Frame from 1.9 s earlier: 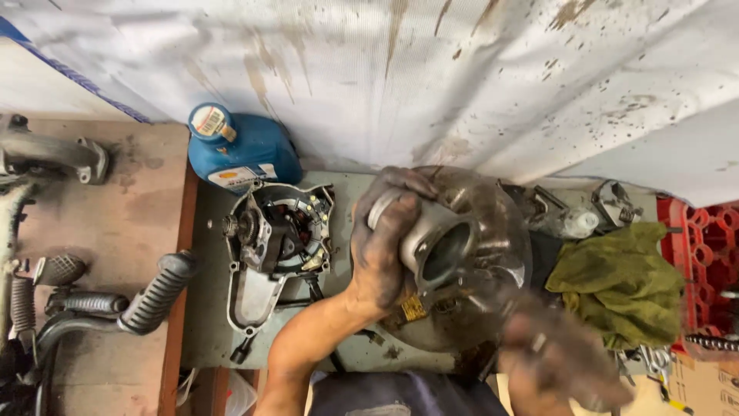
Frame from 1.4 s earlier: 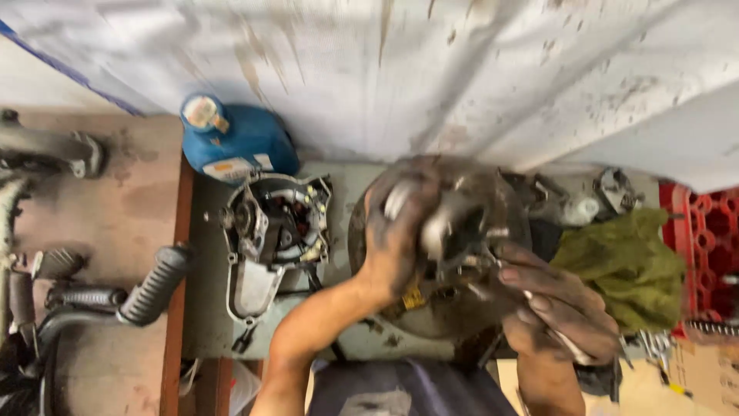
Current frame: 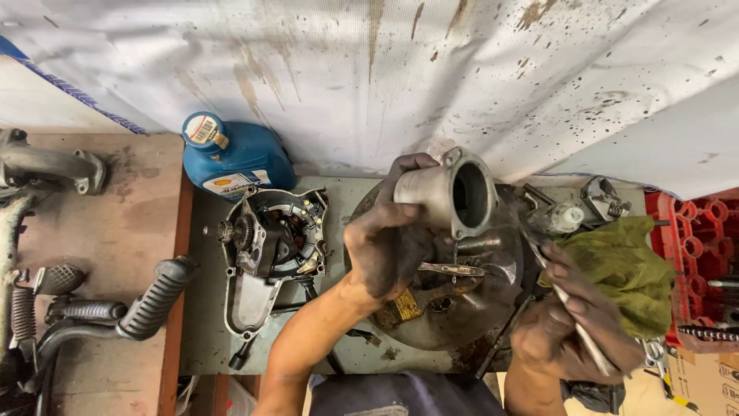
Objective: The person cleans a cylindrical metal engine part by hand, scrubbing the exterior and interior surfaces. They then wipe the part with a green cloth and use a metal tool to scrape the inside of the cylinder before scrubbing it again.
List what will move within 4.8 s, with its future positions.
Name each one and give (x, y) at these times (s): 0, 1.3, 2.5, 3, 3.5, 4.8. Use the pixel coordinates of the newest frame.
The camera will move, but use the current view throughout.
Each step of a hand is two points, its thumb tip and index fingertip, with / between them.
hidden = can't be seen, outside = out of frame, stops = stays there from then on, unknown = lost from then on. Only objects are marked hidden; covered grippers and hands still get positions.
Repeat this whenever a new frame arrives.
cylindrical metal motor housing: (445, 196) (431, 233) (447, 218) (453, 223) (439, 208) (442, 210)
metal-handled wire brush: (562, 295) (514, 291) (520, 256) (535, 245) (553, 317) (527, 252)
left hand: (407, 207)/(435, 161) (425, 193)/(433, 182) (446, 178)/(448, 181) (451, 180)/(453, 181) (403, 172)/(450, 173) (450, 187)/(447, 188)
right hand: (559, 317)/(569, 299) (504, 290)/(526, 263) (514, 261)/(522, 252) (524, 253)/(540, 244) (549, 336)/(573, 311) (506, 261)/(518, 249)

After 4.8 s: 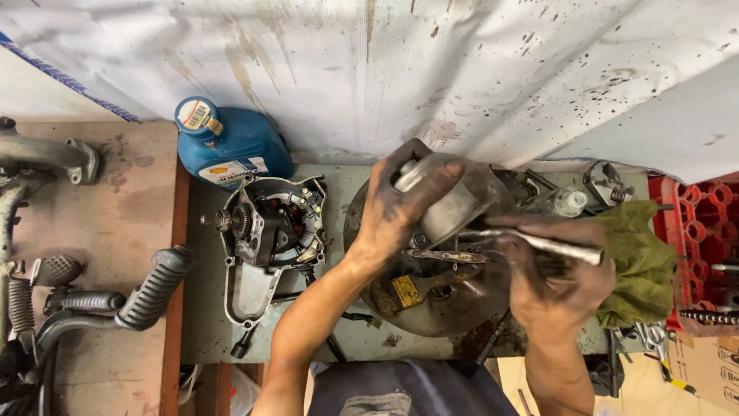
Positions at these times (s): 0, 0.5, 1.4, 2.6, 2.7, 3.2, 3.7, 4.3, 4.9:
cylindrical metal motor housing: (445, 199) (443, 199) (426, 194) (442, 168) (449, 170) (466, 184) (439, 187) (438, 210) (445, 218)
metal-handled wire brush: (531, 240) (547, 264) (560, 301) (577, 259) (584, 260) (583, 255) (592, 256) (499, 278) (557, 248)
left hand: (453, 174)/(450, 176) (444, 167)/(452, 179) (399, 131)/(450, 177) (461, 210)/(429, 138) (467, 217)/(434, 138) (475, 228)/(447, 147) (410, 168)/(434, 134) (399, 173)/(449, 163) (418, 174)/(459, 170)
right hand: (510, 250)/(522, 238) (550, 254)/(565, 242) (530, 318)/(582, 300) (563, 277)/(599, 250) (587, 274)/(621, 260) (593, 264)/(617, 255) (625, 265)/(636, 254) (493, 280)/(508, 272) (562, 253)/(575, 251)

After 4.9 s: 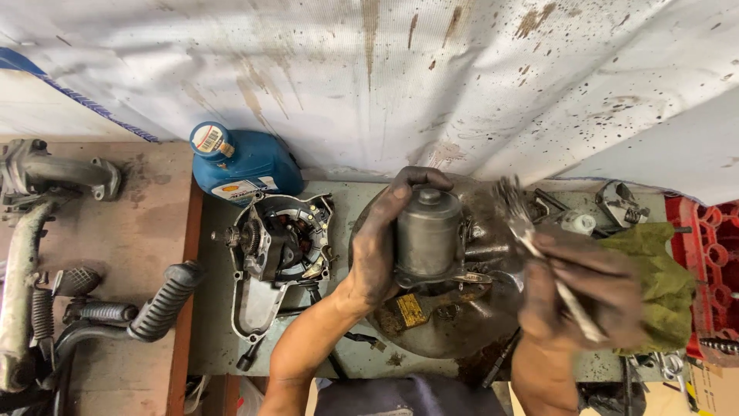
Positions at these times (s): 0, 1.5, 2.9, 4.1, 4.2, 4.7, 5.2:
cylindrical metal motor housing: (428, 235) (414, 216) (429, 206) (428, 242) (427, 243) (440, 235) (439, 235)
metal-handled wire brush: (547, 261) (490, 239) stops
piece of dark sandpaper: hidden hidden (577, 271) (499, 256) (497, 257) (528, 257) (495, 269)
left hand: (399, 191)/(443, 185) (430, 217)/(428, 172) (409, 212)/(459, 152) (403, 259)/(442, 200) (397, 239)/(443, 196) (410, 231)/(453, 192) (405, 220)/(453, 195)
right hand: (548, 269)/(563, 266) (540, 275)/(543, 267) (571, 285)/(590, 251) (481, 259)/(487, 234) (473, 260)/(488, 236) (466, 265)/(517, 241) (473, 253)/(504, 236)

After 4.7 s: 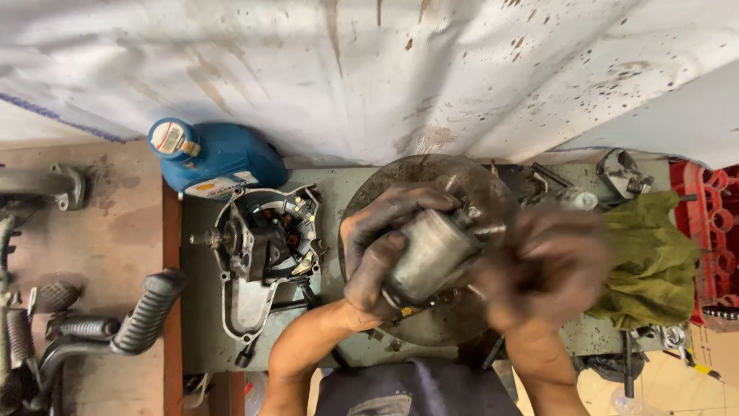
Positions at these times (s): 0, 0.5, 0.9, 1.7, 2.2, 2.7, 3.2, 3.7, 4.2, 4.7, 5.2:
cylindrical metal motor housing: (430, 254) (428, 254) (435, 241) (429, 269) (434, 266) (437, 266) (439, 263) (441, 266) (440, 269) stops
piece of dark sandpaper: (522, 275) (488, 286) (526, 251) (483, 300) (470, 305) (468, 307) (476, 309) (497, 303) (518, 292) (530, 268) (525, 275)
left hand: (397, 253)/(443, 205) (391, 241)/(444, 209) (421, 253)/(449, 175) (399, 284)/(432, 210) (409, 280)/(435, 209) (402, 279)/(440, 209) (398, 277)/(442, 210) (406, 278)/(443, 215) (410, 285)/(441, 212) (426, 292)/(440, 213) (412, 282)/(438, 212)
right hand: (458, 282)/(511, 257) (465, 269)/(498, 251) (519, 248)/(547, 219) (462, 288)/(497, 269) (468, 276)/(502, 266) (463, 283)/(500, 274) (471, 283)/(502, 280) (452, 303)/(479, 293) (469, 276)/(511, 276) (444, 322)/(482, 308) (469, 266)/(501, 265)

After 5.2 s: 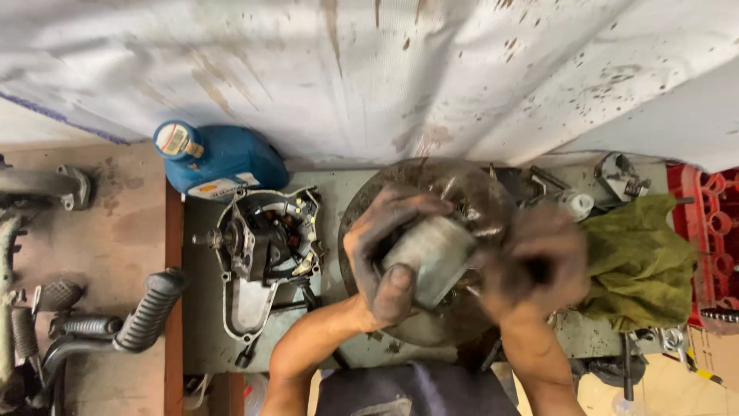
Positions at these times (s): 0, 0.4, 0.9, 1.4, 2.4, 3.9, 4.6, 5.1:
cylindrical metal motor housing: (430, 260) (431, 260) (408, 252) (453, 220) (468, 238) (473, 242) (483, 239) (477, 242)
piece of dark sandpaper: (520, 268) (473, 303) (483, 274) (512, 250) (533, 266) (571, 259) (555, 248) (557, 242)
left hand: (406, 273)/(434, 206) (386, 262)/(437, 204) (342, 236)/(421, 190) (391, 241)/(457, 174) (470, 301)/(460, 178) (488, 320)/(476, 179) (454, 285)/(475, 186) (456, 277)/(456, 187)
right hand: (465, 260)/(497, 259) (457, 269)/(480, 271) (438, 287)/(480, 232) (481, 253)/(524, 201) (495, 269)/(554, 229) (503, 277)/(575, 245) (504, 260)/(576, 204) (507, 245)/(578, 193)

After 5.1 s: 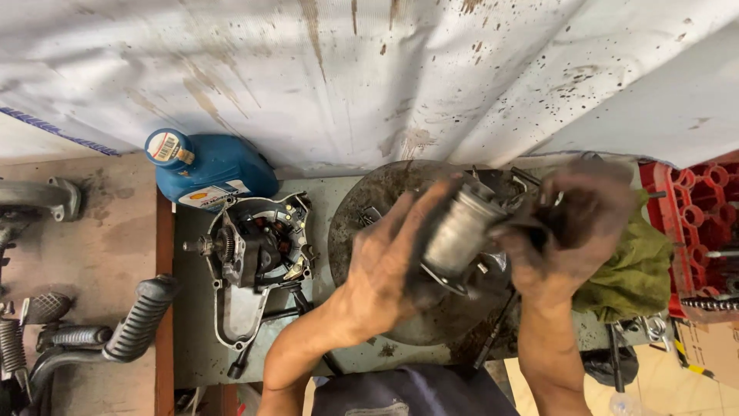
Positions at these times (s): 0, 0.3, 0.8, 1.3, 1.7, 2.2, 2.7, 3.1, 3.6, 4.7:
cylindrical metal motor housing: (460, 235) (464, 225) (469, 215) (478, 229) (473, 239) (411, 248) (418, 271) (422, 250) (420, 271) (423, 265)
piece of dark sandpaper: (533, 231) (528, 218) (540, 204) (539, 233) (539, 267) (452, 280) (481, 290) (454, 287) (453, 305) (485, 295)
left hand: (443, 271)/(436, 182) (439, 274)/(441, 171) (422, 237)/(440, 168) (447, 273)/(453, 184) (392, 279)/(447, 164) (363, 236)/(422, 198) (386, 235)/(429, 198) (395, 229)/(436, 187) (395, 236)/(436, 194) (390, 260)/(431, 214)
right hand: (487, 236)/(551, 185) (493, 228)/(547, 169) (483, 211)/(551, 161) (497, 232)/(501, 173) (509, 260)/(510, 203) (426, 276)/(473, 215) (445, 286)/(480, 241) (497, 238)/(525, 200) (437, 310)/(491, 242) (450, 290)/(526, 254)

